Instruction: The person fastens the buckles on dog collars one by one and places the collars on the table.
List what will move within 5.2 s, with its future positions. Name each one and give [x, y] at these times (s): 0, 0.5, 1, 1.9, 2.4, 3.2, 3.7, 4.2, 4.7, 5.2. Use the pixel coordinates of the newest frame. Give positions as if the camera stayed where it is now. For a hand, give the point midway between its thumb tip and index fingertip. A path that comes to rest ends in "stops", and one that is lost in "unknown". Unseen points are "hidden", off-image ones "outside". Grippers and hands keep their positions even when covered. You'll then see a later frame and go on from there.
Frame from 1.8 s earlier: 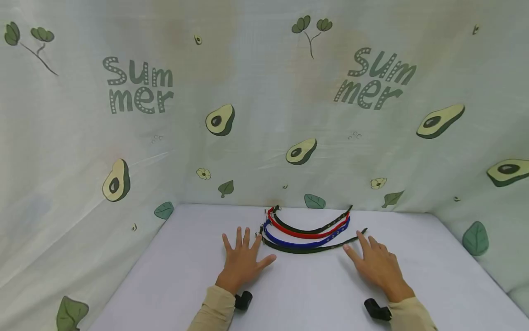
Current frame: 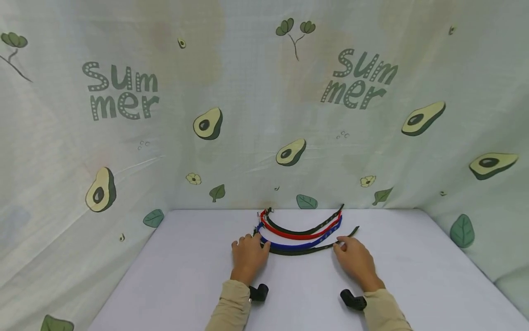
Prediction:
dark green dog collar: [302, 252] [302, 252] [302, 254] [302, 258] [301, 262] [300, 266] [300, 268] [302, 271] stops
left hand: [265, 243] [266, 248] [265, 248] [263, 247] [262, 247] [261, 235] [262, 232] [265, 231] [264, 230] [261, 229]

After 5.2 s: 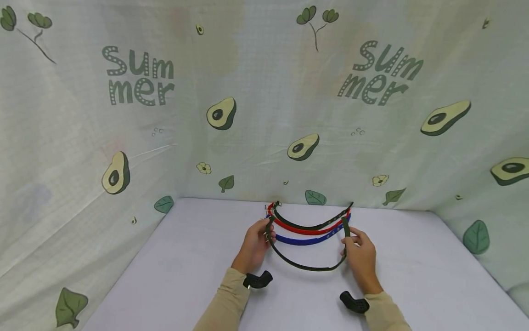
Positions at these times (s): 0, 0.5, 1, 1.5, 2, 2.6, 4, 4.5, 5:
dark green dog collar: [308, 268] [306, 268] [306, 269] [305, 270] [305, 271] [308, 278] [305, 285] [305, 281] [307, 279]
left hand: [270, 222] [272, 220] [274, 218] [273, 218] [274, 218] [282, 218] [292, 225] [295, 223] [299, 225]
right hand: [353, 236] [351, 235] [349, 236] [347, 235] [347, 234] [339, 233] [320, 238] stops

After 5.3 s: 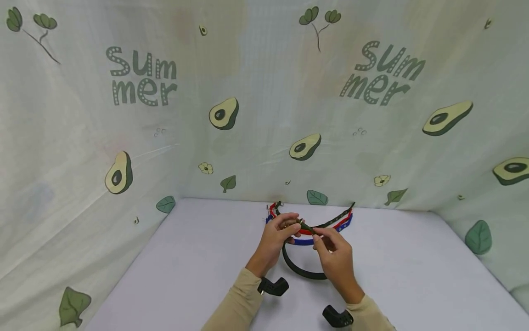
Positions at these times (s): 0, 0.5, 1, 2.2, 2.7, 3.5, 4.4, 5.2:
dark green dog collar: [308, 275] [310, 274] [310, 274] [312, 269] [312, 271] [311, 271] [309, 274] [313, 285]
left hand: [302, 224] [307, 227] [308, 226] [314, 234] stops
right hand: [316, 237] [315, 234] [309, 235] [323, 231] [326, 224] [325, 229] [322, 232] [313, 234]

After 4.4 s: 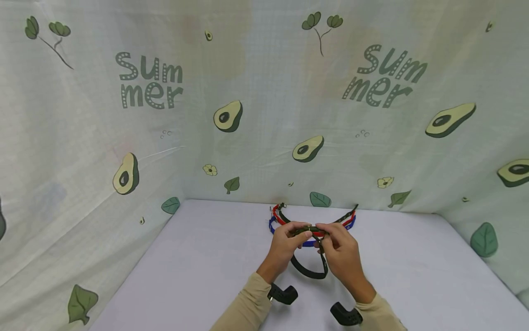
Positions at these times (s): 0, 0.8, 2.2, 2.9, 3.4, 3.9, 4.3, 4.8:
dark green dog collar: [312, 274] [315, 285] [318, 274] stops
left hand: [313, 232] [316, 233] [321, 236] stops

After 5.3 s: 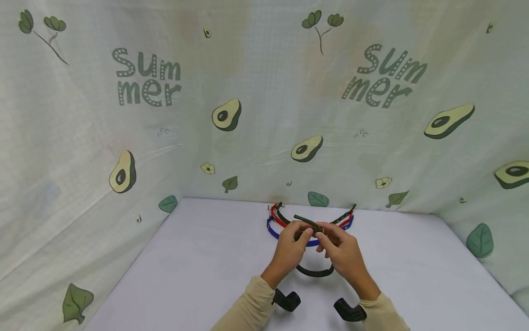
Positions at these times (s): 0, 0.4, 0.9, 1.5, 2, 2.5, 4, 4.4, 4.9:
dark green dog collar: [315, 273] [314, 273] [314, 273] [308, 273] [302, 283] [302, 286] [299, 282] stops
left hand: [316, 231] [312, 227] [314, 230] [310, 233] [303, 241] stops
right hand: [319, 233] [322, 235] [325, 235] [323, 236] [313, 235] [318, 236] [319, 240] [318, 240] [316, 244]

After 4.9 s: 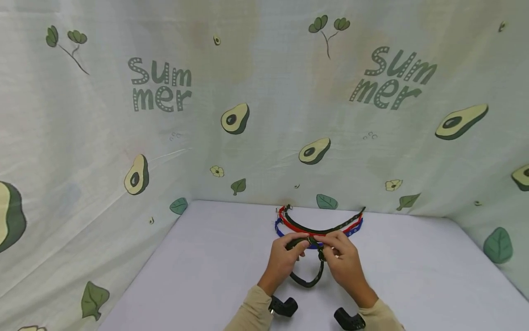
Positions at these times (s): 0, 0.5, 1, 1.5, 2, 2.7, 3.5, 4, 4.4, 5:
dark green dog collar: [307, 284] [307, 286] [308, 288] [309, 288] [308, 286] [310, 283] [313, 289] [302, 280] [291, 276] [280, 268]
left hand: [312, 243] [312, 243] [313, 245] [315, 244] [308, 240] [305, 239] [307, 246] [292, 240] [278, 239] [268, 237]
right hand: [325, 246] [323, 246] [324, 246] [324, 247] [325, 242] [319, 243] [317, 244] [311, 248] [307, 252] [301, 253]

